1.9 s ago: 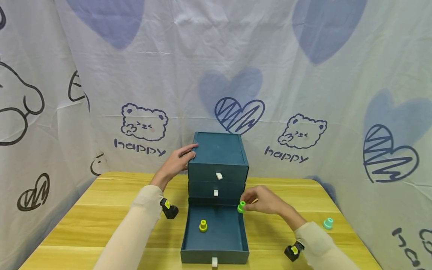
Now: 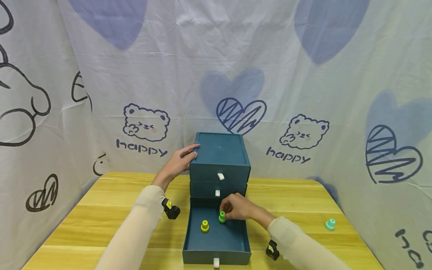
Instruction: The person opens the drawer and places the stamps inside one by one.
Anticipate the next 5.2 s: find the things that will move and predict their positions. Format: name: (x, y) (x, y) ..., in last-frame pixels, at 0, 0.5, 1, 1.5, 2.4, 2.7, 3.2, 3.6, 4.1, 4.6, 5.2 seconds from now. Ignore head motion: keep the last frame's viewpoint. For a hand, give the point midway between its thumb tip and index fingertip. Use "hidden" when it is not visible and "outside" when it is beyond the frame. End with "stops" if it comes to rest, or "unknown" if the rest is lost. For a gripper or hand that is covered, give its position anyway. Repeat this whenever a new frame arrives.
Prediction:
right hand: (221, 211) (221, 209) (236, 200) (260, 200) (292, 205) (304, 208) (316, 210) (319, 212) (321, 215) stops

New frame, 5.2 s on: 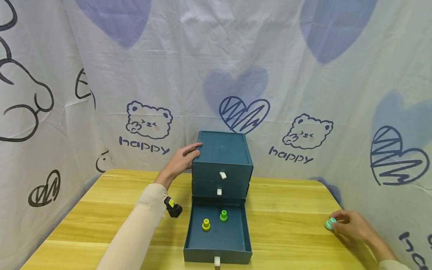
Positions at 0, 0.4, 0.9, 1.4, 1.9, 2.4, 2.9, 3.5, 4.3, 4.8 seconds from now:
turquoise stamp: (330, 224) (320, 218) (305, 212) (290, 208) (275, 206) (262, 207) (254, 207) (248, 211) (236, 220) (230, 227)
right hand: (323, 217) (313, 212) (298, 206) (283, 204) (269, 201) (256, 204) (250, 203) (244, 206) (233, 214) (227, 220)

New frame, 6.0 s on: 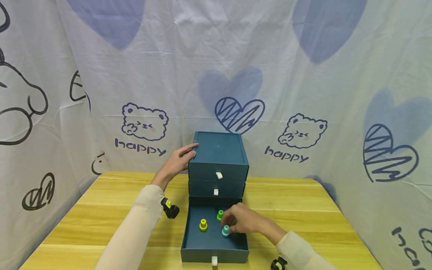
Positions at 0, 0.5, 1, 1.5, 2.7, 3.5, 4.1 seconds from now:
dark blue drawer with white pull tab: (215, 238) (215, 238) (215, 238) (215, 238) (215, 238) (215, 233) (215, 229)
right hand: (223, 223) (220, 221) (217, 234) (213, 246) (211, 259) (212, 253) (212, 247)

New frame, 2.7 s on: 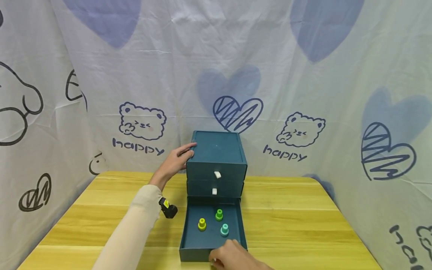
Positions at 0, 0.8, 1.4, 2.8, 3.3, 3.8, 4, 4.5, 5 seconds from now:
dark blue drawer with white pull tab: (213, 237) (214, 232) (213, 229) (212, 222) (212, 220) (212, 217) (212, 215) (211, 212) (209, 211)
right hand: (210, 259) (211, 253) (210, 246) (210, 237) (210, 234) (210, 228) (210, 226) (210, 221) (210, 217)

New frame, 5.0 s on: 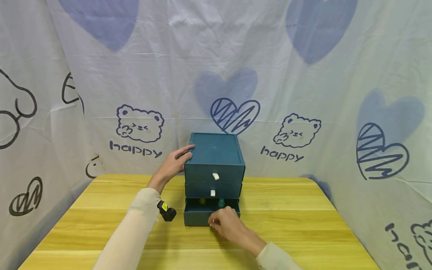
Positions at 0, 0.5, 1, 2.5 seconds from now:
right hand: (208, 218) (208, 213) (209, 209) (209, 205)

